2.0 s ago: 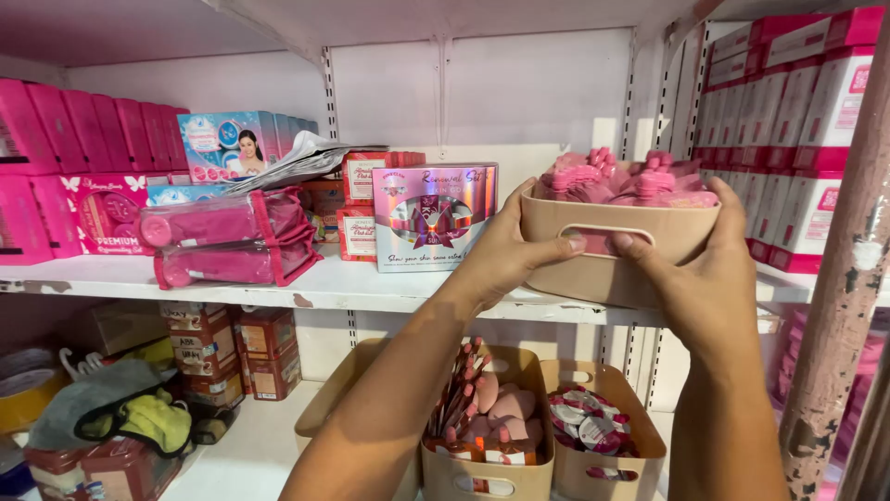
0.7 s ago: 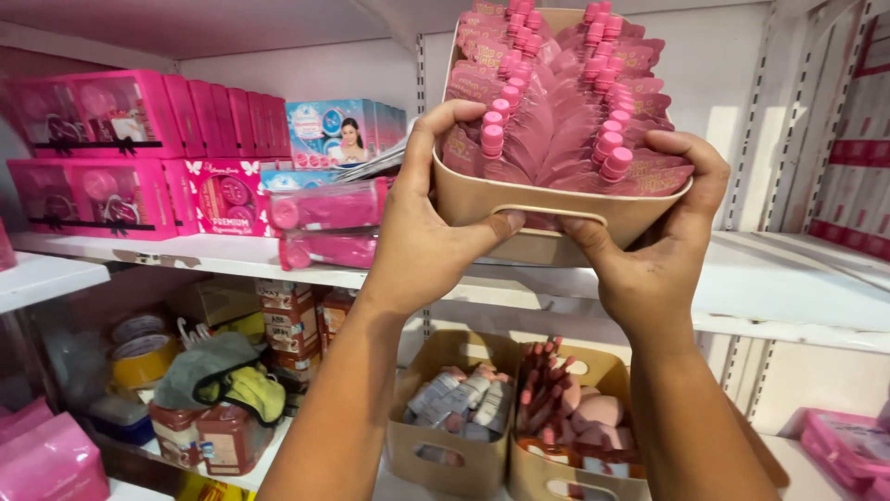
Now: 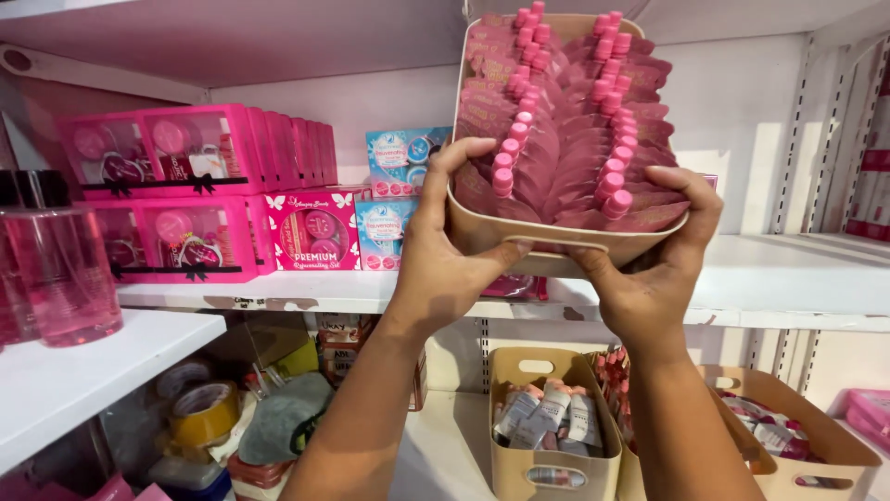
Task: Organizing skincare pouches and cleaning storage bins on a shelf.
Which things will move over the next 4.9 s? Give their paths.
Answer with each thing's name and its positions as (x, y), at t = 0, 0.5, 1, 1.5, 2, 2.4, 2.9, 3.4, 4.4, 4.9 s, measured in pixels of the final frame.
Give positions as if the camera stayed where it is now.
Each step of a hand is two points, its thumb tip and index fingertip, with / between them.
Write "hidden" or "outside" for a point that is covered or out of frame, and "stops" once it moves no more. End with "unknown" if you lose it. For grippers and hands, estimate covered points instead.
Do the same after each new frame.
beige plastic bin: (565, 161) (517, 203) (488, 205) (393, 219) (360, 243) (331, 256) (334, 310) (353, 327) (462, 310) (469, 293)
left hand: (532, 242)/(491, 143) (493, 299)/(454, 206) (464, 314)/(423, 226) (412, 336)/(365, 256) (371, 374)/(330, 298) (362, 370)/(315, 297) (355, 404)/(313, 323) (371, 411)/(339, 338) (453, 365)/(440, 322) (457, 352)/(443, 309)
right hand: (568, 241)/(655, 186) (522, 297)/(602, 246) (496, 318)/(576, 267) (448, 333)/(517, 285) (426, 372)/(496, 338) (395, 367)/(452, 333) (399, 402)/(459, 368) (403, 421)/(459, 382) (487, 377)/(519, 342) (493, 363)/(523, 329)

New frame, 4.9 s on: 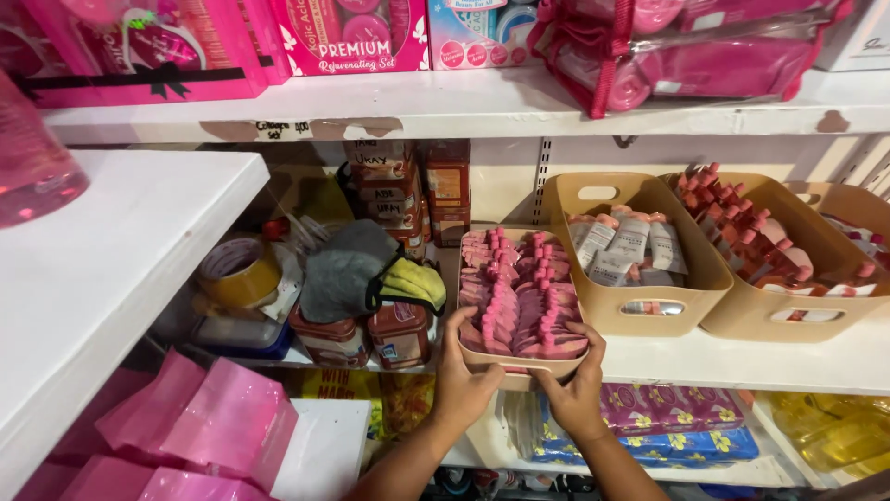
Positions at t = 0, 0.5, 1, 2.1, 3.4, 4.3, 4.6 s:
beige plastic bin: (519, 309) (509, 315) (517, 317) (451, 361) stops
bunch of pink spouted pouches: hidden hidden hidden hidden hidden (447, 393) (464, 376)
left hand: (496, 364)/(473, 310) (515, 310)/(496, 269) (499, 318)/(493, 296) (486, 322)/(479, 307) (479, 324)/(460, 317) (462, 309)/(448, 297) (453, 291)/(434, 266)
right hand: (535, 365)/(573, 324) (523, 379)/(558, 336) (513, 386)/(552, 338) (506, 376)/(527, 306) (483, 390)/(476, 336) (465, 389)/(456, 339) (474, 352)/(468, 310)

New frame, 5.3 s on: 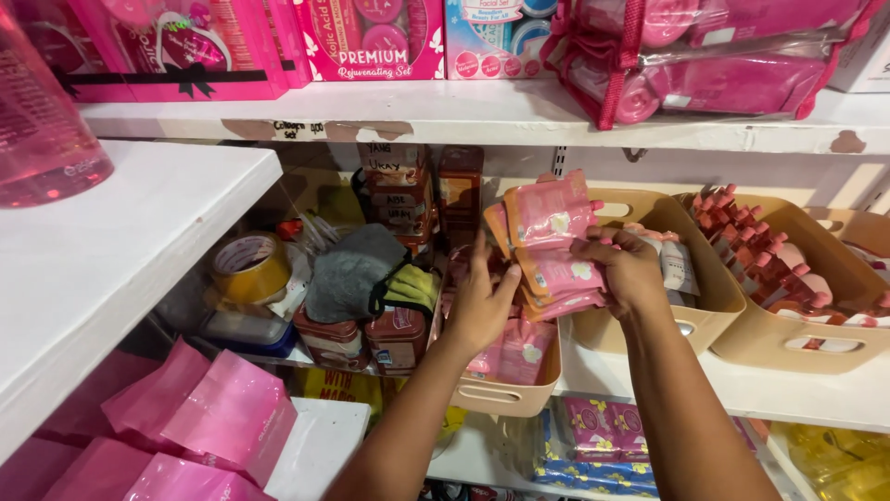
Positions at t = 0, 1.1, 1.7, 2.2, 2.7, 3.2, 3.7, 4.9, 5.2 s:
beige plastic bin: (498, 337) (498, 346) (504, 373) (498, 371) (493, 366) (519, 362) (526, 355) (514, 353) (520, 363)
bunch of pink spouted pouches: (549, 246) (561, 197) (517, 207) (508, 252) (515, 247) stops
left hand: (516, 267)/(480, 229) (493, 289)/(501, 258) (501, 304)/(505, 268) (494, 309)/(499, 269) (490, 298)/(496, 264) (507, 278)/(503, 256) (517, 294)/(504, 269) (498, 247)/(489, 267) (484, 235)/(485, 251)
right hand: (583, 247)/(586, 233) (569, 209)/(578, 210) (525, 212)/(545, 210) (523, 266)/(514, 254) (521, 257)/(522, 241) (523, 329)/(530, 301) (561, 390)/(537, 291) (522, 345)/(517, 318) (536, 349)/(529, 320)

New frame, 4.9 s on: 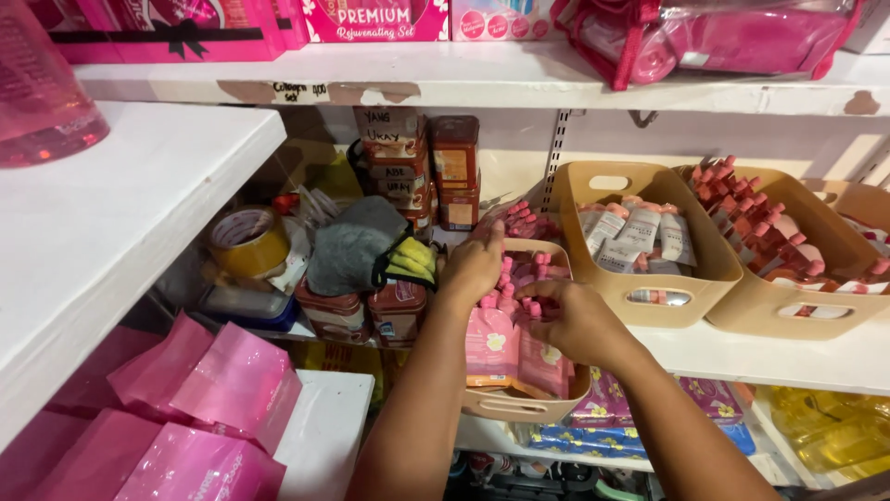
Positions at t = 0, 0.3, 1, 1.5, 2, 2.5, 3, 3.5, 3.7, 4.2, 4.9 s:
beige plastic bin: (517, 337) (524, 349) (523, 368) (518, 364) (514, 364) (519, 360) (522, 355) (528, 358) (529, 357) (525, 366) (516, 352)
bunch of pink spouted pouches: (515, 348) (523, 347) (567, 229) (524, 186) (482, 208) (487, 222) stops
bunch of pink spouted pouches: hidden hidden (508, 345) (508, 345) (508, 345) (508, 345) (510, 349) (519, 365) (524, 367) (572, 243) (512, 183)
left hand: (499, 224)/(488, 245) (483, 211)/(483, 228) (482, 227)/(490, 245) (498, 241)/(496, 235) (502, 266)/(498, 255) (496, 249)/(500, 247) (506, 248)/(502, 244) (507, 244)/(503, 246) (508, 242)/(501, 245) (494, 229)/(494, 240) (500, 261)/(492, 252)
right hand: (525, 328)/(519, 299) (540, 332)/(532, 301) (610, 228)/(610, 212) (541, 185)/(554, 181) (492, 209)/(500, 213) (509, 266)/(512, 253) (531, 358)/(520, 284) (533, 350)/(515, 313) (541, 354)/(531, 326) (606, 231)/(594, 210) (527, 194)/(537, 192)

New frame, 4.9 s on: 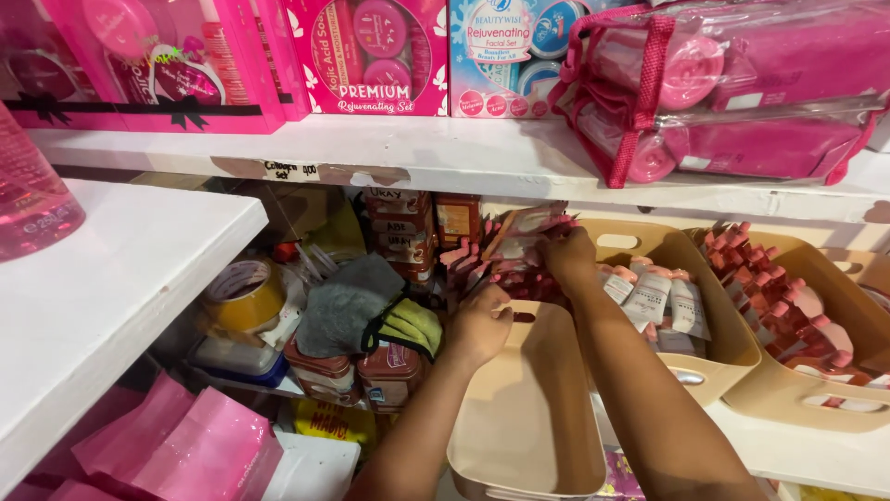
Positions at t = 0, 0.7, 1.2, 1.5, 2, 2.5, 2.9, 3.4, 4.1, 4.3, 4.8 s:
beige plastic bin: (526, 404) (527, 415) (527, 410) (534, 409) (536, 416) (545, 420) (530, 432) (523, 413) (543, 412) (533, 383) (531, 393)
gray and yellow cloth: (366, 308) (366, 308) (366, 308) (366, 308) (366, 308) (394, 326) (498, 326) (600, 346) (535, 352) (483, 362) (512, 329)
bunch of pink spouted pouches: (523, 237) (523, 283) stops
left hand: (510, 310)/(503, 300) (508, 304)/(505, 295) (517, 302)/(510, 293) (515, 316)/(513, 306) (458, 333)/(452, 300) (420, 301)/(421, 294) (469, 304)/(494, 282) (489, 355)/(465, 315) (471, 372)/(490, 305) (464, 354)/(465, 291) (455, 366)/(457, 295)
right hand: (539, 241)/(548, 238) (516, 293)/(520, 278) (525, 336)/(520, 312) (519, 368)/(519, 320) (496, 388)/(506, 308) (496, 387)/(511, 306) (486, 376)/(529, 287) (574, 370)/(585, 331) (529, 356)/(569, 311) (468, 394)/(506, 339) (521, 350)/(566, 301)

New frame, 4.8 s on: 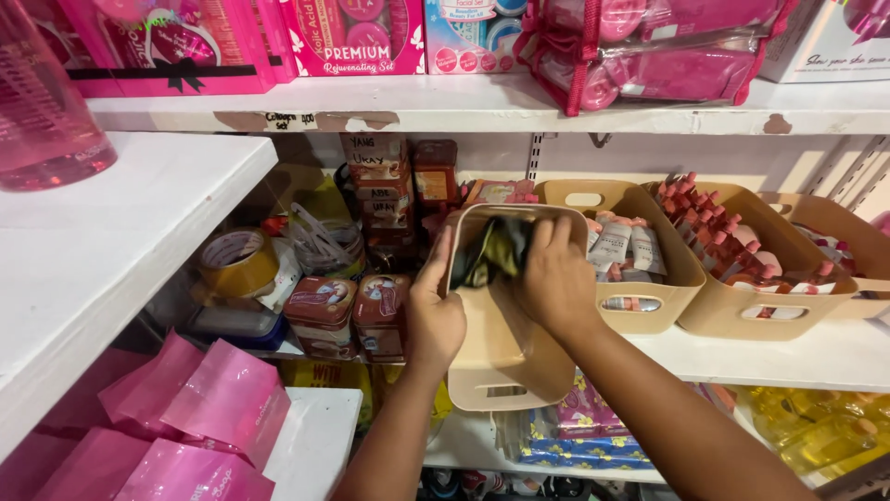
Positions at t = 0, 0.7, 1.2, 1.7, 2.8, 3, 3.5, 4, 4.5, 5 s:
beige plastic bin: (515, 308) (517, 300) (516, 290) (510, 276) (522, 279) (532, 287) (528, 286) (529, 275) (536, 286) (536, 269)
gray and yellow cloth: (495, 253) (510, 253) (520, 240) (485, 297) (506, 280) (493, 277) (511, 298) (488, 298) (518, 264) (617, 281)
left hand: (446, 292)/(445, 227) (459, 296)/(455, 229) (454, 285)/(450, 223) (450, 273)/(436, 221) (462, 281)/(453, 225) (465, 282)/(455, 222) (461, 278)/(458, 221) (472, 273)/(467, 216) (458, 245)/(484, 227) (441, 263)/(475, 275)
right hand: (504, 281)/(541, 234) (539, 236)/(541, 225) (521, 262)/(510, 228) (485, 343)/(477, 297) (499, 303)/(532, 260) (484, 308)/(492, 257) (509, 312)/(528, 272) (480, 280)/(477, 259) (498, 242)/(510, 210) (611, 236)/(607, 212)

